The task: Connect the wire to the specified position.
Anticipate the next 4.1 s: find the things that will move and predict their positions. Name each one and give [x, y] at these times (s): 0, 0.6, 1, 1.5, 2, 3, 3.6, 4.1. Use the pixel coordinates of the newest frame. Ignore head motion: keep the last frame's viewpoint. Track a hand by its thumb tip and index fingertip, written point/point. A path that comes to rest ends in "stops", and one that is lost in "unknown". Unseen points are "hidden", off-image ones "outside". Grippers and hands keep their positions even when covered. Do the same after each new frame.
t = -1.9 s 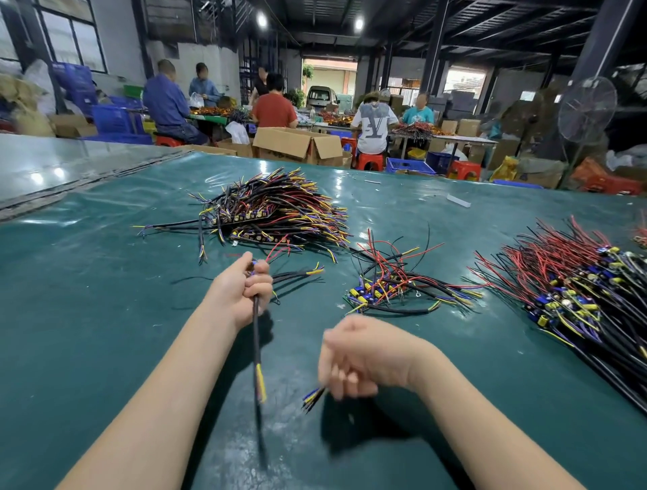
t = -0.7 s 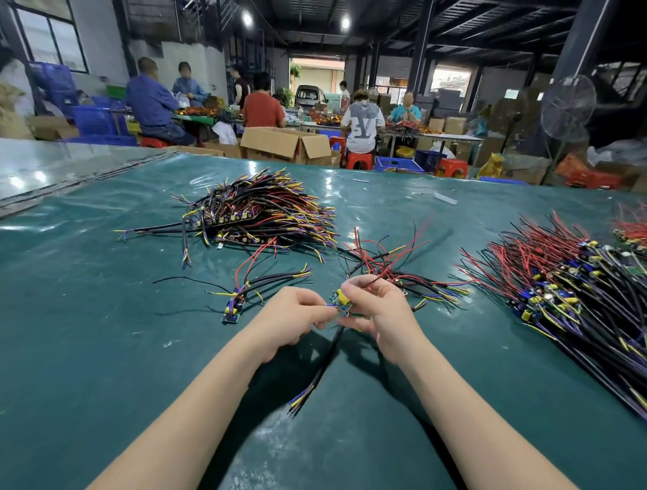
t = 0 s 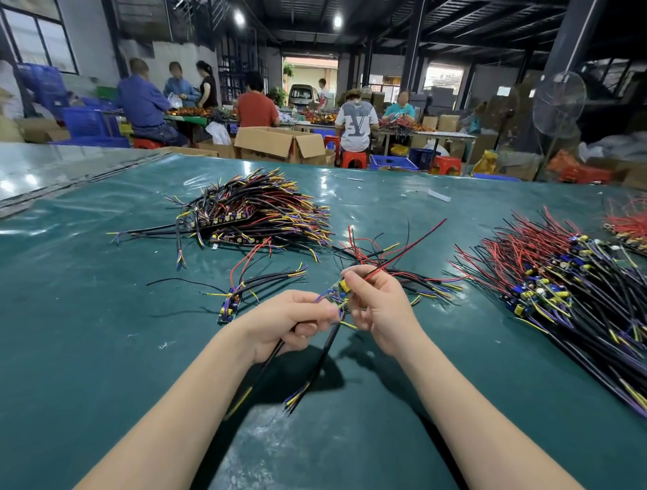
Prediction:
small circuit board with black cable and red leads: [338, 294] [344, 291] [343, 293] [342, 290] [342, 287] [339, 269] [350, 271] [357, 266]
left hand: [342, 313]/[336, 322] [334, 295]/[332, 310] [336, 304]/[338, 327] [332, 289]/[335, 304] [330, 291]/[335, 306] [325, 285]/[337, 294] [345, 296]/[354, 307] [348, 300]/[356, 306]
right hand: [341, 273]/[346, 277] [351, 272]/[352, 274] [351, 272]/[349, 276] [346, 273]/[346, 275] [342, 276]/[343, 278] [336, 278]/[331, 289] [342, 279]/[340, 282] [340, 275]/[364, 300]

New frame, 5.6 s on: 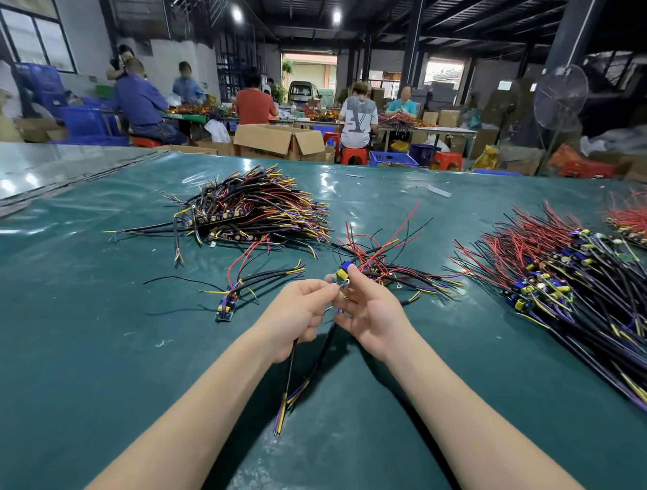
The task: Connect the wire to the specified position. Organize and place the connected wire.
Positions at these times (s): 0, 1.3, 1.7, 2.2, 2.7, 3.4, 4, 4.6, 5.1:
small circuit board with black cable and red leads: [343, 276] [349, 274] [344, 264] [356, 261] [368, 261] [409, 260] [418, 267] [331, 284] [318, 283]
left hand: [335, 286]/[336, 300] [332, 289]/[344, 304] [321, 282]/[333, 289] [338, 291]/[349, 301] [344, 294]/[355, 305] [357, 312]/[366, 325] [368, 311]/[388, 330] [321, 279]/[330, 284] [320, 279]/[319, 281]
right hand: [340, 265]/[330, 280] [352, 261]/[343, 271] [337, 268]/[327, 278] [339, 272]/[336, 274] [353, 263]/[349, 267] [397, 254]/[393, 258] [411, 257]/[406, 261] [331, 292]/[343, 307] [328, 299]/[327, 313]

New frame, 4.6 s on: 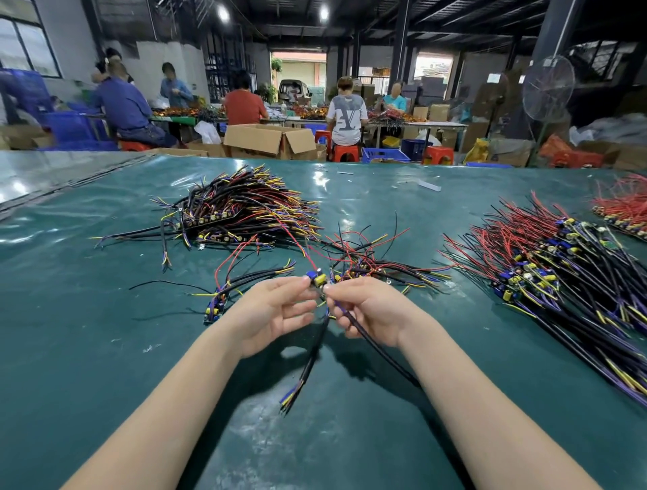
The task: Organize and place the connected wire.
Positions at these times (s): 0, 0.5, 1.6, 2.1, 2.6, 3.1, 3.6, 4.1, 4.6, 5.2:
small circuit board with black cable and red leads: [319, 282] [306, 281] [302, 270] [284, 259] [263, 258] [256, 260] [230, 262] [210, 261] [206, 259] [318, 293]
left hand: [309, 277]/[318, 282] [309, 278]/[308, 280] [319, 281]/[324, 277] [299, 264]/[305, 265] [276, 256]/[285, 257] [271, 260]/[279, 262] [246, 258]/[255, 261] [229, 257]/[234, 261] [225, 257]/[230, 262] [320, 297]/[319, 312]
right hand: [320, 290]/[331, 304] [317, 296]/[316, 311] [316, 292]/[316, 295] [309, 289]/[301, 302] [302, 294]/[298, 301] [297, 293]/[308, 309] [300, 293]/[321, 316] [299, 310]/[307, 328] [289, 315]/[313, 331] [324, 289]/[325, 292]

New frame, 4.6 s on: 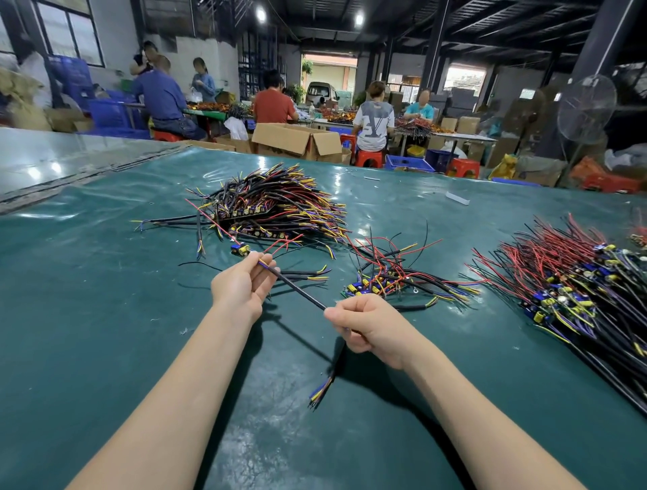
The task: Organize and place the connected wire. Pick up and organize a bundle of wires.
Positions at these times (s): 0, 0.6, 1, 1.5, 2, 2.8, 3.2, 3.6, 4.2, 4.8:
small circuit board with black cable and red leads: [245, 252] [348, 295] [354, 298] [359, 294] [364, 305] [358, 291] [360, 296] [365, 303] [364, 294] [358, 296]
left hand: [259, 252]/[265, 257] [350, 300]/[349, 314] [355, 309]/[354, 322] [352, 306]/[356, 315] [352, 320]/[353, 331] [348, 297]/[349, 311] [349, 305]/[351, 317] [354, 315]/[360, 332] [346, 295]/[350, 312] [363, 307]/[348, 319]
right hand: [320, 314]/[345, 332] [354, 293]/[355, 295] [355, 290]/[358, 296] [367, 282]/[372, 280] [421, 267]/[427, 267] [379, 274]/[381, 278] [374, 287]/[382, 285] [403, 273]/[412, 275] [464, 276]/[471, 278] [354, 275]/[376, 287]

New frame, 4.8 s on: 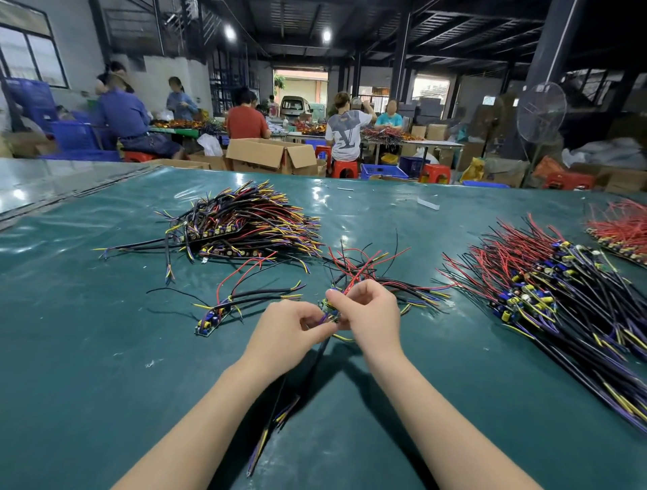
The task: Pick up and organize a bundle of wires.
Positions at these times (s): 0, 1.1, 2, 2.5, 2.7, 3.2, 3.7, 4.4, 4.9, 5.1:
small circuit board with black cable and red leads: [330, 311] [275, 275] [218, 268] [236, 268] [311, 288] [340, 298] [486, 251] hidden hidden hidden
small circuit board with black cable and red leads: [216, 314] [216, 314] [216, 314] [216, 314] [216, 314] [216, 314] [216, 314] [216, 314] [253, 304] [302, 305]
small circuit board with black cable and red leads: [205, 327] [205, 327] [205, 327] [205, 327] [205, 327] [205, 327] [205, 327] [205, 327] [245, 311] [314, 307]
left hand: [335, 322]/[320, 336] [290, 276]/[300, 287] [237, 261]/[242, 267] [246, 261]/[250, 266] [321, 303]/[320, 321] [345, 316]/[339, 335] [338, 325]/[317, 346] [284, 305]/[281, 286] [263, 303]/[264, 289] [315, 310]/[309, 275]
right hand: [324, 290]/[346, 301] [301, 308]/[295, 321] [307, 309]/[312, 330] [342, 279]/[341, 305] [330, 285]/[332, 295] [332, 291]/[340, 289] [478, 245]/[473, 241] [329, 312]/[330, 300] [342, 301]/[339, 305] [309, 308]/[305, 316]

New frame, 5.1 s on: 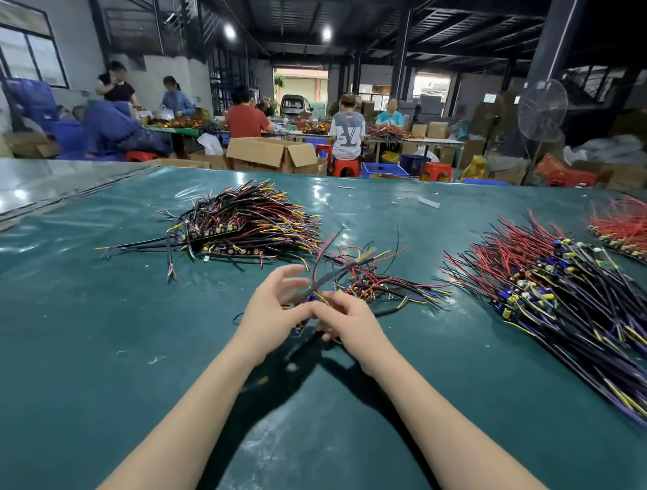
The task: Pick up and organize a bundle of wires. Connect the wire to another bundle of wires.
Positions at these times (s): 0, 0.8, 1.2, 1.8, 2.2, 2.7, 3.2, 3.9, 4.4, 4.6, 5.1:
small circuit board with black cable and red leads: [303, 301] [307, 305] [301, 305] [257, 299] stops
small circuit board with black cable and red leads: [315, 303] [340, 299] [334, 300] [340, 302] [317, 326] [328, 310] [319, 324] [310, 325] [302, 336] [293, 328] [288, 334]
left hand: [316, 306]/[310, 272] [316, 309]/[317, 299] [316, 314]/[317, 291] [277, 292]/[274, 270] [314, 311]/[324, 306] [320, 320]/[305, 330] [326, 322]/[335, 324] [311, 320]/[322, 320] [312, 314]/[316, 328] [308, 315]/[316, 324] [314, 317]/[316, 327]
right hand: [310, 305]/[307, 312] [322, 301]/[334, 290] [328, 297]/[327, 292] [330, 299]/[336, 300] [323, 316]/[312, 315] [336, 296]/[338, 298] [321, 308]/[322, 306] [325, 303]/[327, 307] [319, 307]/[321, 313] [315, 304]/[316, 310] [320, 301]/[324, 317]

